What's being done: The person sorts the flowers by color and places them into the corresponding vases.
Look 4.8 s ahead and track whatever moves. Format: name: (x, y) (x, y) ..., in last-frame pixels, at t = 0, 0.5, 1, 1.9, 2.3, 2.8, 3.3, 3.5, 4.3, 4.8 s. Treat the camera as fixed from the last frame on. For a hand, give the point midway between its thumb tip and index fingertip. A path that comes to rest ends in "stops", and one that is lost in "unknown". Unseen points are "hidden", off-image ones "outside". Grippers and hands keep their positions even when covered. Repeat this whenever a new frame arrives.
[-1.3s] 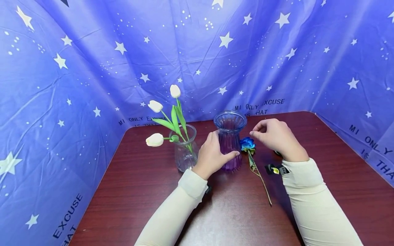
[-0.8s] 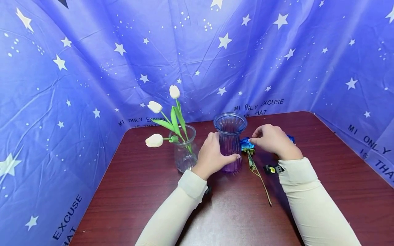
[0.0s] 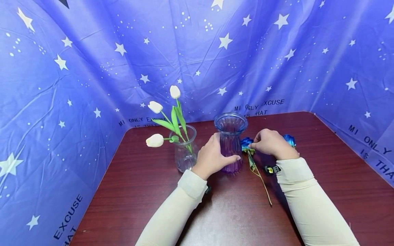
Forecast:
blue artificial rose: (249, 151) (249, 151) (249, 151) (251, 148) (253, 140) (255, 126) (259, 112) (261, 109) (287, 90) (319, 83)
right hand: (257, 148) (258, 151) (257, 157) (262, 153) (263, 146) (263, 133) (268, 118) (271, 114) (292, 95) (317, 85)

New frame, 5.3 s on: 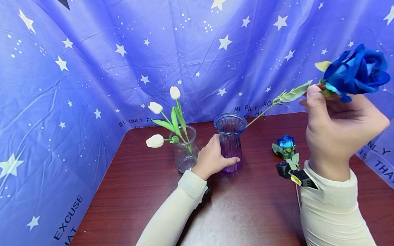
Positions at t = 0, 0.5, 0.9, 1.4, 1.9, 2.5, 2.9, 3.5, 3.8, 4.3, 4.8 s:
blue artificial rose: (329, 84) (309, 92) (293, 95) (283, 99) (272, 103) (259, 109) (250, 113) (241, 116) (240, 117) (227, 126) (227, 126)
right hand: (324, 84) (305, 90) (291, 96) (282, 100) (273, 104) (263, 107) (255, 111) (252, 115) (251, 116) stops

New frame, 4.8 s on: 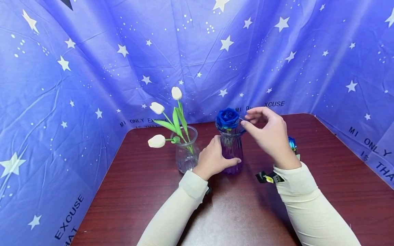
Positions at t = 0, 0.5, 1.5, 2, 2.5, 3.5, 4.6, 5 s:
blue artificial rose: (293, 146) (293, 146) (293, 146) (293, 146) (293, 146) (293, 146) (287, 152) (286, 150)
right hand: (250, 117) (251, 116) (271, 125) (280, 131) (286, 137) (293, 149) (294, 157) (295, 159)

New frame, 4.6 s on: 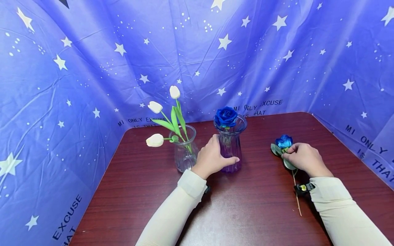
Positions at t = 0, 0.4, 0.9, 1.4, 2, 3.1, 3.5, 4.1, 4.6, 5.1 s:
blue artificial rose: (285, 150) (286, 150) (286, 150) (289, 145) (290, 140) (293, 118) (300, 110) (314, 95) (322, 82) (342, 67)
right hand: (292, 156) (293, 157) (295, 156) (297, 148) (298, 143) (300, 124) (301, 116) (311, 98) (318, 85) (334, 69)

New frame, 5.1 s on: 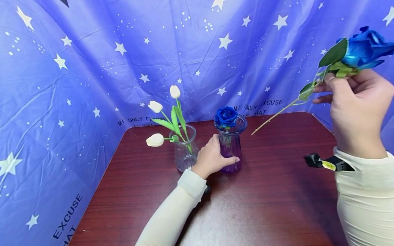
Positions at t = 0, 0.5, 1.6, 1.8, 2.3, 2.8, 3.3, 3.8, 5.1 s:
blue artificial rose: (344, 68) (361, 59) (299, 84) (293, 89) (279, 98) (266, 105) (258, 111) (251, 114) (249, 117)
right hand: (335, 70) (351, 61) (297, 85) (291, 89) (279, 99) (268, 107) (260, 115) (256, 120) (258, 112)

